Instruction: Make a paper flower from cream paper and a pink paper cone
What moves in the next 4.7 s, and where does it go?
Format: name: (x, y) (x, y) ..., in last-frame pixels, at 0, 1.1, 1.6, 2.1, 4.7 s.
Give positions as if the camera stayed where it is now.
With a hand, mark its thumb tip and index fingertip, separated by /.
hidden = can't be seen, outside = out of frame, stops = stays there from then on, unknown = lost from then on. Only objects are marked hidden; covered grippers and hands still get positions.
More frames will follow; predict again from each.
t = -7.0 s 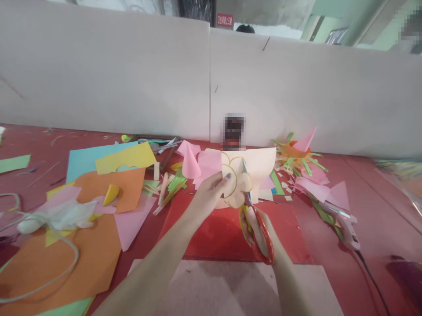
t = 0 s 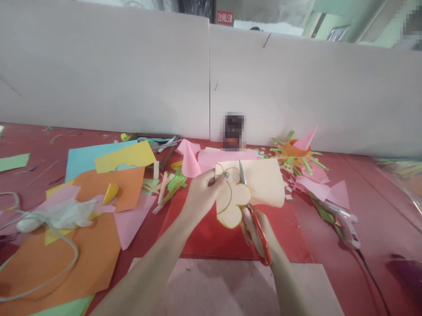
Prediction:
cream paper with flower outline: (237, 189) (232, 189) (229, 190) (212, 177) (230, 196)
left hand: (225, 175)/(211, 187) (222, 174)/(210, 185) (222, 174)/(216, 184) (200, 163)/(201, 171) (224, 177)/(211, 187)

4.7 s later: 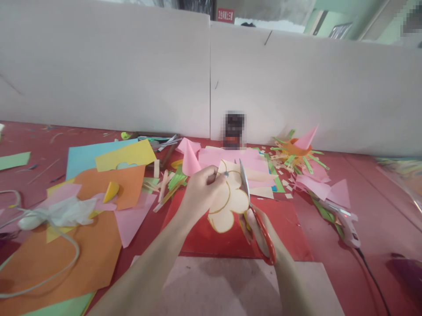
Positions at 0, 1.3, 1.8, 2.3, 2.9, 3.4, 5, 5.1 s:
red and yellow handled scissors: (252, 213) (260, 210) (256, 208) (255, 208) (256, 208) (254, 208) hidden (251, 209)
cream paper with flower outline: (230, 195) (241, 184) (231, 174) (233, 174) (232, 174) (229, 171) (221, 169) (223, 172)
left hand: (224, 176)/(211, 185) (252, 202)/(251, 184) (235, 181)/(236, 175) (234, 181)/(234, 175) (234, 181)/(235, 178) (229, 177)/(232, 174) (227, 174)/(227, 167) (229, 175)/(228, 166)
right hand: (245, 209)/(245, 222) (256, 204)/(250, 220) (251, 204)/(246, 218) stops

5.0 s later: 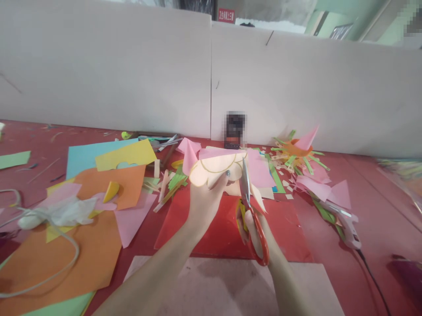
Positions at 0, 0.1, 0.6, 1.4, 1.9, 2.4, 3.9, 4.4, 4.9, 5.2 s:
cream paper with flower outline: (221, 169) (223, 172) (223, 172) (221, 168) (221, 165) (220, 162) (218, 159) (217, 159) (242, 175) (240, 172)
left hand: (228, 174)/(228, 167) (229, 175)/(229, 167) (230, 177)/(229, 168) (226, 174)/(227, 171) (223, 172)/(222, 175) (221, 171)/(219, 174) (218, 169)/(217, 164) (214, 165)/(211, 174) (241, 182)/(241, 177) (238, 180)/(233, 162)

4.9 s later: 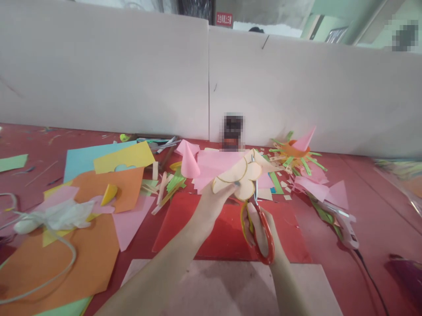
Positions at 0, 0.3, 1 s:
cream paper with flower outline: (240, 176) (238, 174) (225, 178)
left hand: (239, 184)/(239, 179) (236, 181)/(231, 163) (208, 161)/(220, 167)

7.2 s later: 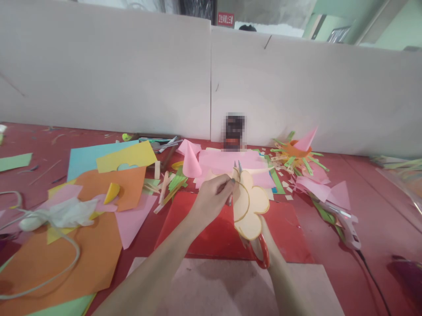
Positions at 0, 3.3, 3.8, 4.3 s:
cream paper with flower outline: (249, 204) (230, 205) (226, 204) (222, 201)
left hand: (231, 184)/(228, 199) (225, 185)/(222, 194) (224, 184)/(221, 192) (221, 184)/(220, 191)

